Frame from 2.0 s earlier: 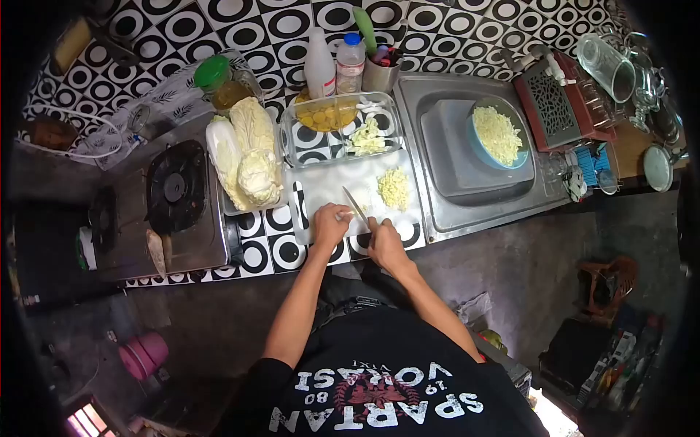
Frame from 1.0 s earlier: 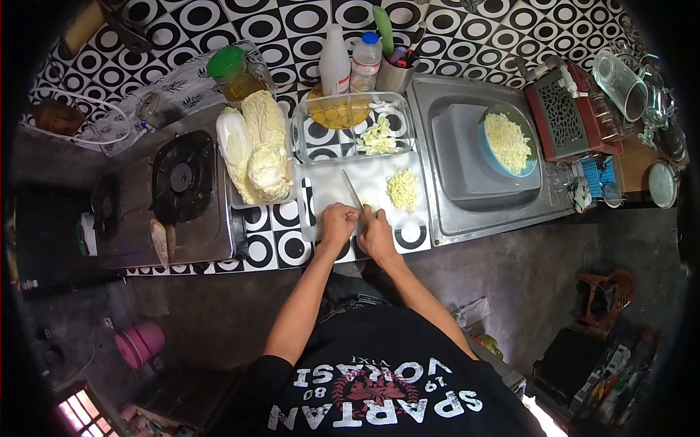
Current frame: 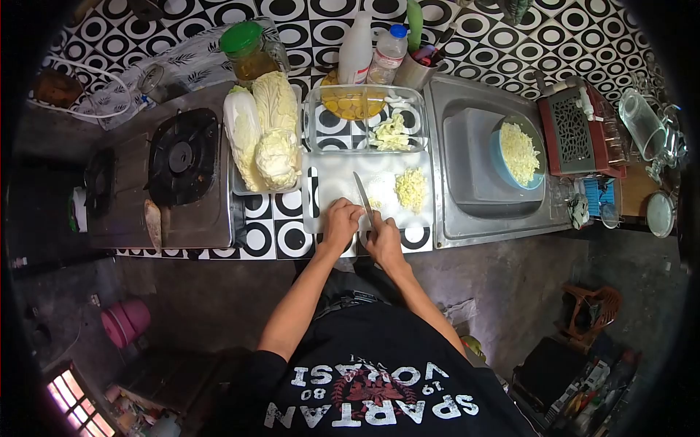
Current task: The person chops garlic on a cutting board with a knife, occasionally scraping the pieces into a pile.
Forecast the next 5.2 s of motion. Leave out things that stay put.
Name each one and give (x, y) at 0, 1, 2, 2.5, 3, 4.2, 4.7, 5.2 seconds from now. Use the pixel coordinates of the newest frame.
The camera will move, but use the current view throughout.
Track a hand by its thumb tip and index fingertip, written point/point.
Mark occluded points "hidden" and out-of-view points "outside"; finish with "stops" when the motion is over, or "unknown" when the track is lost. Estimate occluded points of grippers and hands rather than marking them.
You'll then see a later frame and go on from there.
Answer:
kitchen knife with light blue handle: (365, 200) (360, 194) (355, 189) (362, 211) (397, 189) (411, 199) (403, 211) (395, 217)
left hand: (361, 211)/(360, 207) (356, 212)/(359, 211) (358, 212)/(358, 210) (334, 230)/(331, 214) (353, 222)/(351, 211) (362, 192)/(392, 193) (380, 194)/(381, 196) (419, 240)/(417, 217)
right hand: (376, 234)/(374, 214) (368, 229)/(370, 205) (369, 222)/(368, 197) (387, 239)/(377, 218) (411, 223)/(409, 201) (424, 223)/(421, 206) (418, 228)/(412, 209) (418, 245)/(416, 232)

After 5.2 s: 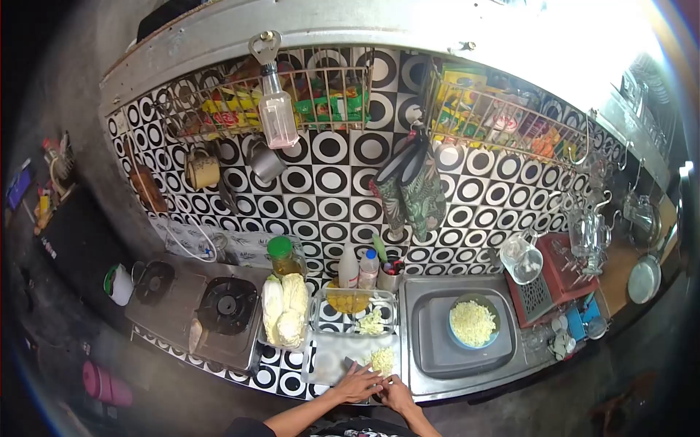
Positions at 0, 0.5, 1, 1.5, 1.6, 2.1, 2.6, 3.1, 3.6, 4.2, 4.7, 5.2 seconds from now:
kitchen knife with light blue handle: (364, 375) (369, 381) (364, 377) (377, 364) (376, 365) (418, 369) (412, 363) (390, 362) (396, 369) (376, 379) (364, 385) (363, 379)
pale vegetable strip: hidden hidden hidden hidden hidden hidden hidden (366, 318) (351, 352) (346, 366) stops
left hand: (380, 390)/(382, 376) (364, 373)/(362, 360) (332, 349)/(360, 362) (310, 364)/(318, 368) (306, 366)/(312, 370) (343, 357)/(341, 353) (363, 327)/(365, 325) (362, 318)/(361, 315) (346, 355)/(346, 353) (336, 370)/(335, 366) stops
right hand: (381, 395)/(379, 386) (380, 396)/(383, 388) (371, 393)/(374, 386) (377, 381)/(382, 374) (376, 382)/(380, 375) (401, 373)/(405, 369) (407, 370)/(406, 375) (393, 380)/(395, 386) (389, 384)/(393, 390) (379, 396)/(380, 405) (373, 402)/(375, 409) (370, 398)/(374, 405)

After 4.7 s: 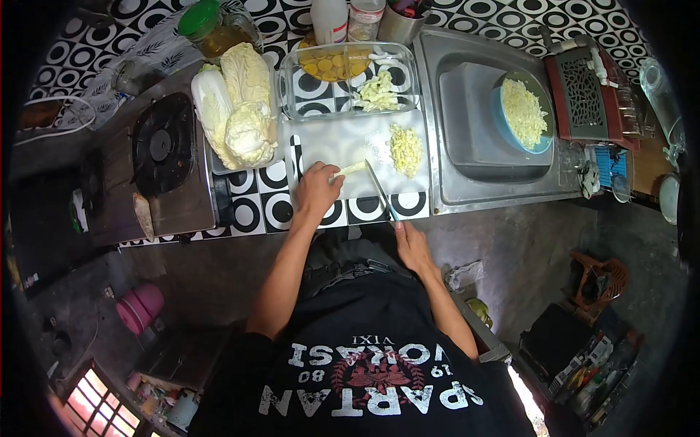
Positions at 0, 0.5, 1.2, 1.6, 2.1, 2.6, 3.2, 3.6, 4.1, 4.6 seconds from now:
kitchen knife with light blue handle: (382, 193) (378, 184) (379, 191) (379, 188) (376, 188) (376, 186) (369, 176) (364, 174) (369, 170) (367, 169)
right hand: (399, 223)/(399, 229) (393, 216)/(398, 223) (397, 220)/(403, 228) (395, 216)/(402, 223) (395, 218)/(402, 227) (393, 215)/(401, 223) (386, 204)/(394, 214) (379, 200)/(386, 208) stops

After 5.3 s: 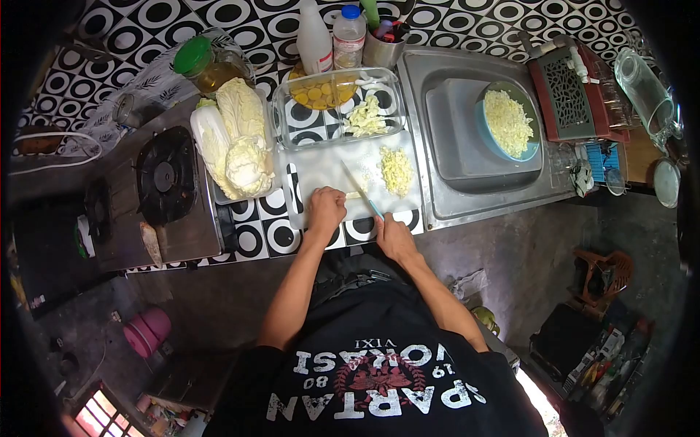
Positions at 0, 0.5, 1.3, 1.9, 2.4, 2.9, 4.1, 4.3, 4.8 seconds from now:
kitchen knife with light blue handle: (362, 192) (363, 191) (359, 189) (353, 191) (360, 185) (349, 185) (350, 191) stops
right hand: (377, 218)/(386, 225) (377, 218)/(385, 226) (371, 213)/(379, 222) (367, 216)/(376, 224) (373, 213)/(382, 222) (362, 210)/(371, 217) (365, 216)/(373, 224) stops

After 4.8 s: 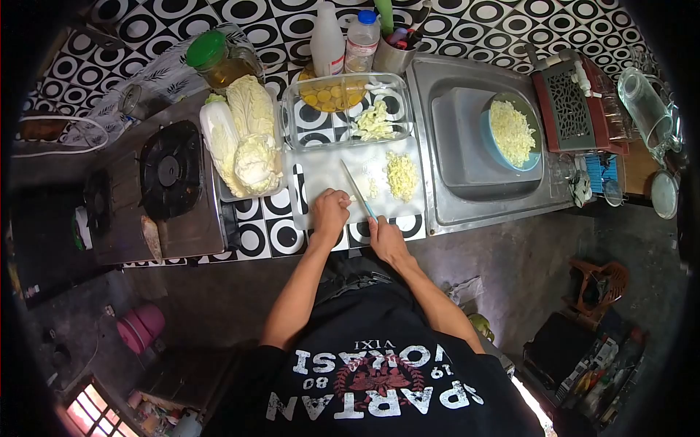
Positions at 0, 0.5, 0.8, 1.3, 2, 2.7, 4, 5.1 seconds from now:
kitchen knife with light blue handle: (359, 192) (350, 191) (360, 196) (352, 191) (351, 193) (352, 197) (354, 200) (379, 195)
right hand: (371, 220)/(378, 228) (363, 218)/(372, 226) (372, 224)/(378, 231) (364, 218)/(372, 225) (363, 219)/(371, 226) (364, 223)/(372, 229) (366, 224)/(373, 234) (387, 216)/(390, 225)

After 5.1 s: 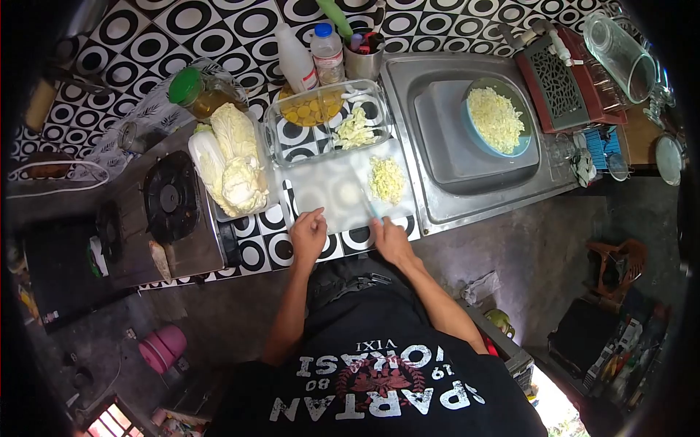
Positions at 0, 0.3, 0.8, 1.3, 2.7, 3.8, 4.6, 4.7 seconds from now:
kitchen knife with light blue handle: (366, 201) (360, 209) (387, 191) (391, 189) (397, 184) (386, 187) (386, 199) (383, 200)
pale vegetable strip: hidden hidden hidden hidden hidden (302, 120) (335, 159) (347, 180)
left hand: (321, 219)/(321, 208) (313, 223)/(313, 212) (381, 236)/(385, 217) (345, 180)/(344, 167) (338, 121)/(332, 111) (297, 136)/(299, 127) (327, 164)/(328, 157) (336, 182)/(339, 175)
right hand: (375, 220)/(382, 229) (369, 226)/(378, 233) (405, 210)/(397, 234) (399, 216)/(390, 233) (406, 213)/(401, 229) (398, 219)/(393, 236) (394, 230)/(389, 245) (391, 232)/(386, 247)

